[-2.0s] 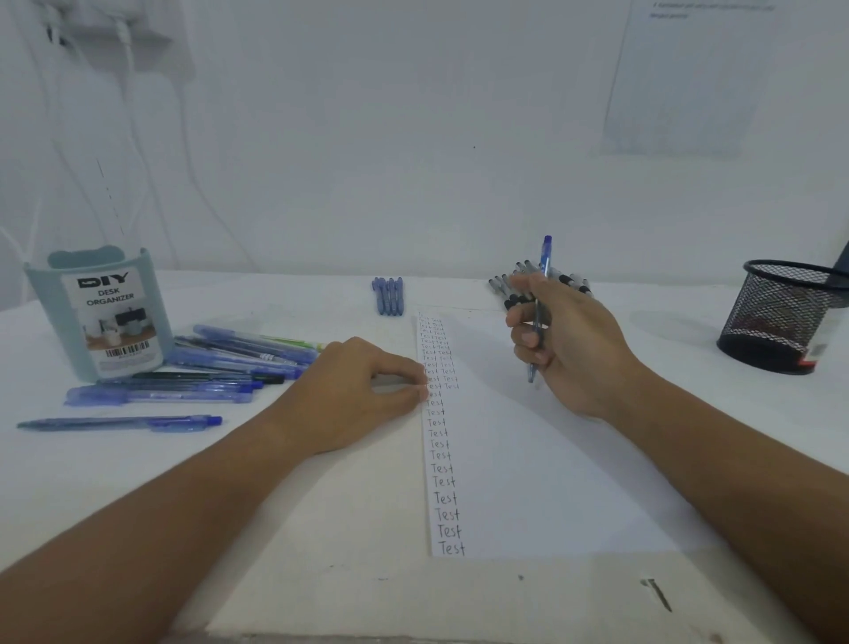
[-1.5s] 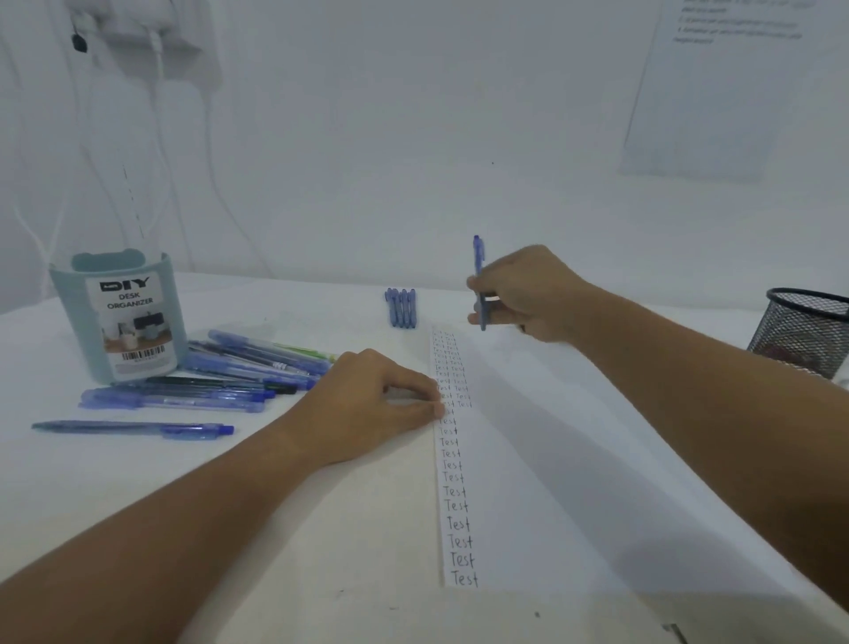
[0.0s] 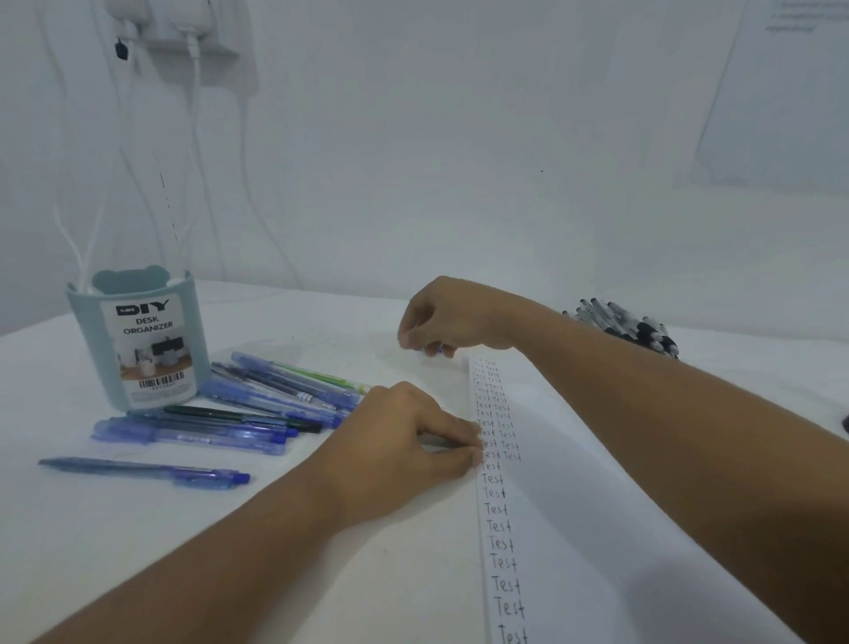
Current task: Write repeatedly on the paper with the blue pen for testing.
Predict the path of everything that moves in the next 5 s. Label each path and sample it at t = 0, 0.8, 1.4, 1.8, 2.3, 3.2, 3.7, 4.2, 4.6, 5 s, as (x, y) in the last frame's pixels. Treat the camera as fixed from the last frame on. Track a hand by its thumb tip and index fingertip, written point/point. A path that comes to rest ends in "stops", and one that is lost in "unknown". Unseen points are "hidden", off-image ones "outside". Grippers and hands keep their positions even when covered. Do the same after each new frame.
green pen: (322, 377) (318, 373) (491, 313) (600, 334) (583, 395) (584, 399) (583, 404) (590, 404) (585, 406) (602, 383)
right hand: (407, 341)/(407, 344) (359, 377)/(370, 374) (522, 257)/(522, 270) (628, 273)/(609, 307) (529, 424)/(555, 390) (530, 434)/(555, 400) (535, 440)/(557, 403) (539, 435)/(567, 401) (534, 440)/(560, 403) (552, 398)/(570, 386)

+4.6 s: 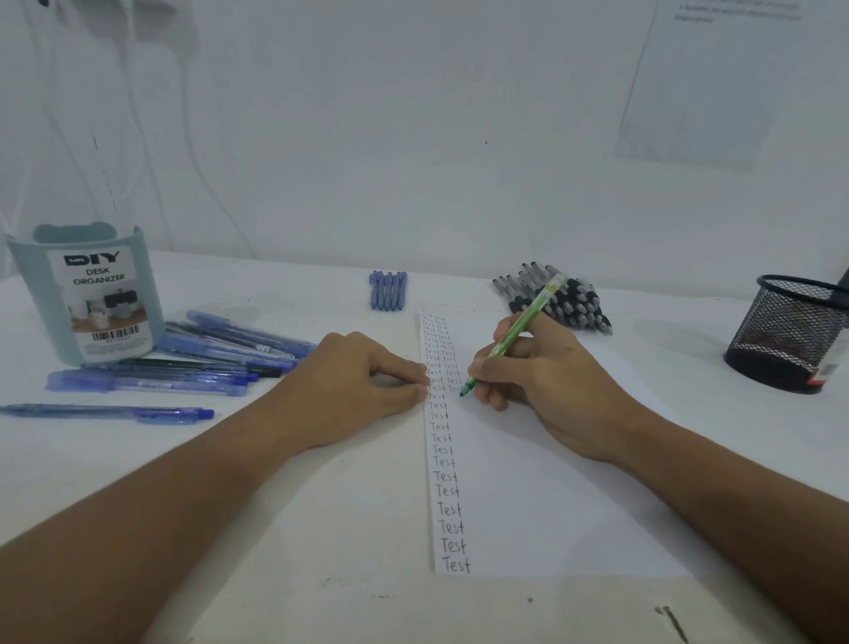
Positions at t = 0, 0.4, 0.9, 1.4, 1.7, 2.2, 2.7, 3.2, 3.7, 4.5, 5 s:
green pen: (512, 335) (525, 315) (538, 283) outside outside outside hidden hidden hidden hidden hidden
left hand: (427, 387)/(436, 370) (426, 386)/(439, 374) (431, 373)/(445, 361) (839, 441)/(821, 415) outside outside outside outside outside (480, 405)/(478, 388) (382, 414)/(383, 398)
right hand: (473, 371)/(495, 339) (488, 335)/(503, 323) (556, 299)/(537, 303) outside outside outside outside outside outside (538, 371)/(534, 358) (447, 361)/(456, 355)

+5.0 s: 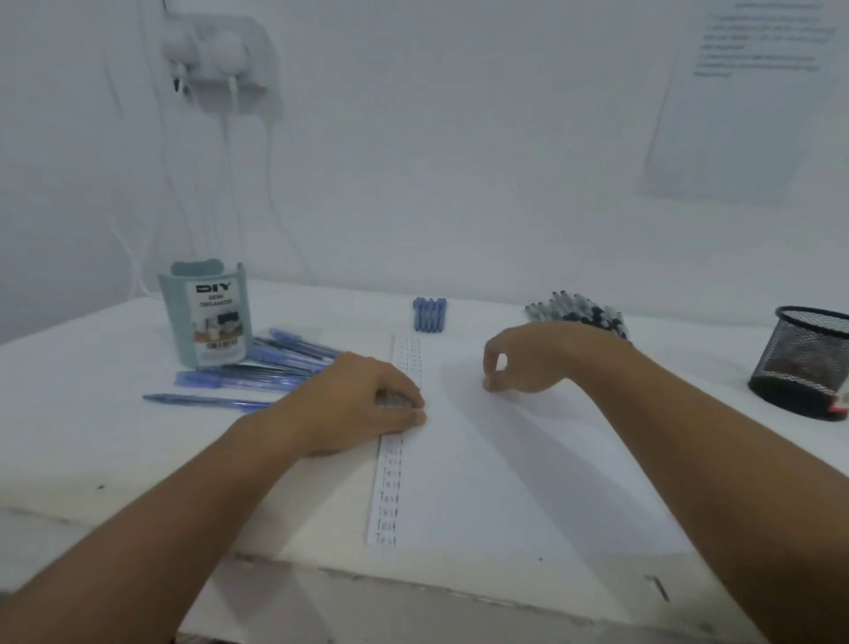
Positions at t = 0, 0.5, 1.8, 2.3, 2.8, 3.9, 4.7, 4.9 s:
blue retractable pen: hidden hidden (493, 322) (489, 333) (462, 346) (448, 350) (451, 348) (454, 345)
left hand: (425, 415)/(426, 403) (391, 409)/(392, 403) (400, 412)/(398, 407) (408, 422)/(415, 398) (402, 431)/(401, 405) (394, 433)/(402, 405) stops
right hand: (480, 376)/(489, 372) (361, 341)/(363, 344) (525, 277)/(513, 286) (481, 294)/(479, 277) (440, 351)/(460, 335) (416, 394)/(434, 366) (419, 394)/(435, 365) (425, 391)/(440, 362)

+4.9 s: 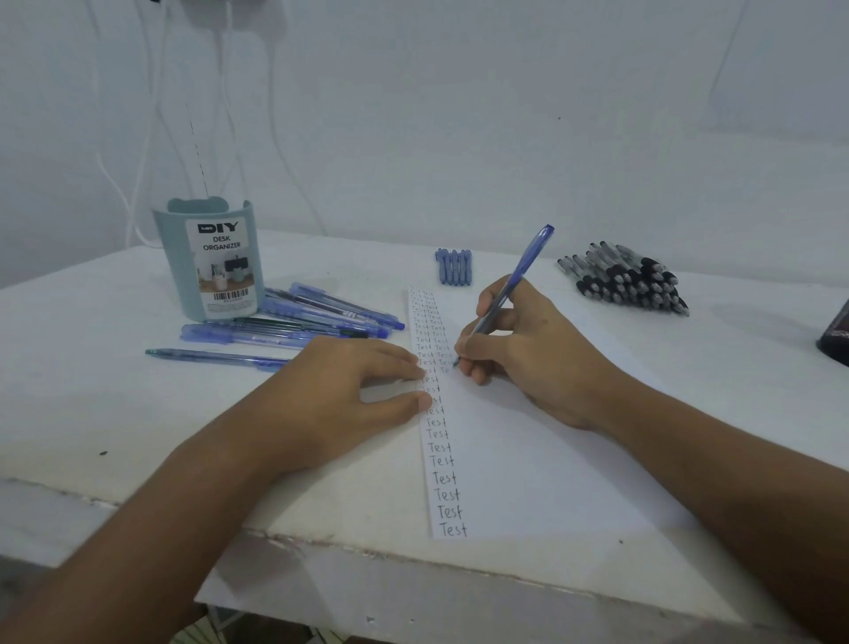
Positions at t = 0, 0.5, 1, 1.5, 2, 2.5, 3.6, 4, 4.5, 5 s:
blue retractable pen: (504, 295) (506, 296) (514, 295) (536, 278) (523, 261) (499, 238) (477, 268) stops
clear pen with light blue cap: (341, 303) (341, 303) (341, 303) (341, 303) (341, 303) (341, 303) (341, 303) (341, 303) (357, 289) (454, 287)
white paper sheet with writing: (529, 416) (529, 416) (529, 416) (529, 416) (529, 416) (528, 367) (542, 408) stops
left hand: (433, 397)/(438, 366) (433, 396)/(438, 365) (433, 396)/(440, 363) (431, 392)/(433, 367) (423, 382)/(430, 368) (447, 396)/(426, 373) (459, 405)/(434, 374) (447, 409)/(437, 368) (445, 405)/(439, 367) (454, 394)/(432, 374)
right hand: (463, 349)/(482, 315) (466, 347)/(484, 314) (469, 337)/(489, 309) (518, 258)/(504, 268) (513, 226)/(495, 247) (505, 243)/(503, 239) (521, 320)/(531, 316) (372, 299)/(383, 302) (403, 292)/(412, 306) (517, 300)/(499, 304)

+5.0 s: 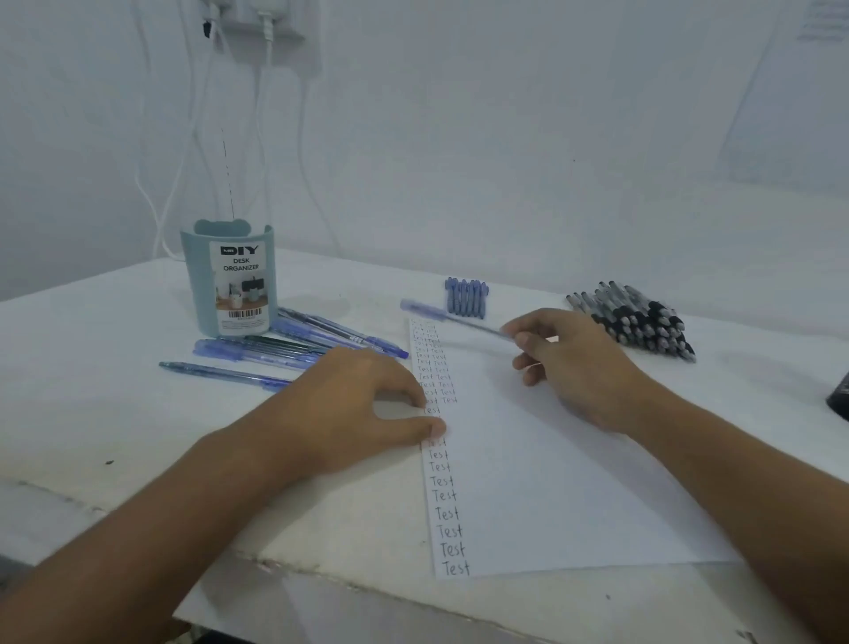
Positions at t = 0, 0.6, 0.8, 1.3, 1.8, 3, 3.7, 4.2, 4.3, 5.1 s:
clear pen with light blue cap: (459, 320) (472, 343) (477, 334) (496, 331) (516, 333) (502, 347) (513, 344) (511, 343) (512, 348) (514, 328)
left hand: (452, 428)/(432, 405) (452, 346)/(432, 358) (450, 344)/(439, 349) (465, 346)/(466, 336) (440, 420)/(439, 399) (451, 446)/(440, 399) (452, 445)/(440, 400) (455, 447)/(442, 398) (455, 447)/(444, 390) (421, 359)/(419, 356)
right hand: (521, 336)/(503, 339) (521, 331)/(500, 333) (515, 318)/(512, 307) (500, 316)/(479, 326) (488, 338)/(492, 338) (460, 388)/(481, 357) (470, 391)/(490, 354) (471, 388)/(489, 356) (472, 392)/(489, 356) (491, 338)/(507, 322)

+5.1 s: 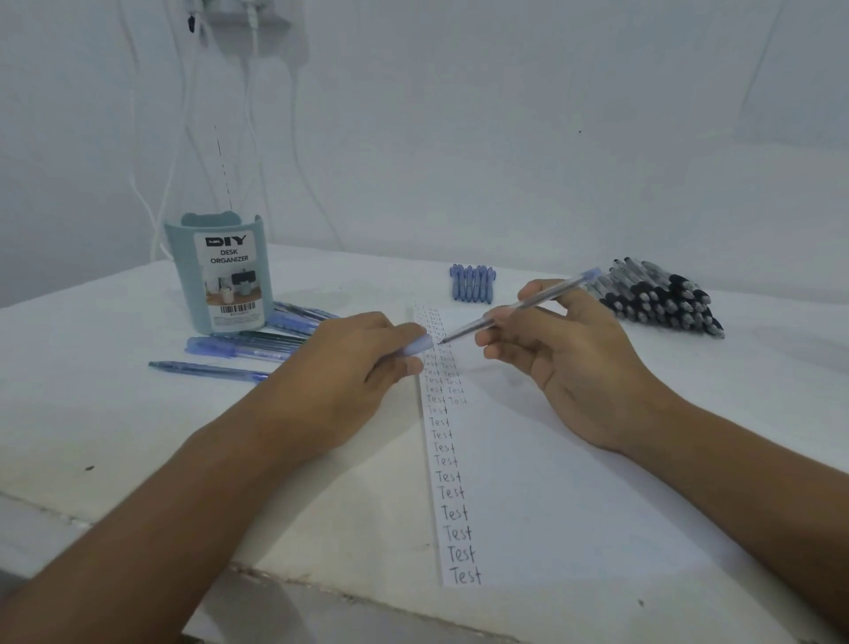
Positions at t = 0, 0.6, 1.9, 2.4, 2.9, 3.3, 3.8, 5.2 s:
clear pen with light blue cap: (520, 305) (475, 317) (521, 261) (504, 288) hidden hidden hidden (497, 289)
blue retractable pen: (316, 313) (316, 313) (316, 313) (316, 313) (316, 313) (316, 313) (360, 292) (534, 314)
left hand: (421, 346)/(420, 343) (439, 346)/(408, 354) (438, 390)/(441, 374) (434, 383)/(441, 369) (436, 381)/(442, 367) (444, 393)/(441, 368) (445, 393)/(442, 369) (438, 393)/(441, 383)
right hand: (497, 319)/(514, 300) (496, 309)/(494, 298) (522, 282)/(522, 280) (507, 282)/(507, 285) (475, 266)/(482, 273) (395, 331)/(389, 327) (416, 288)/(411, 299) (519, 276)/(526, 294)

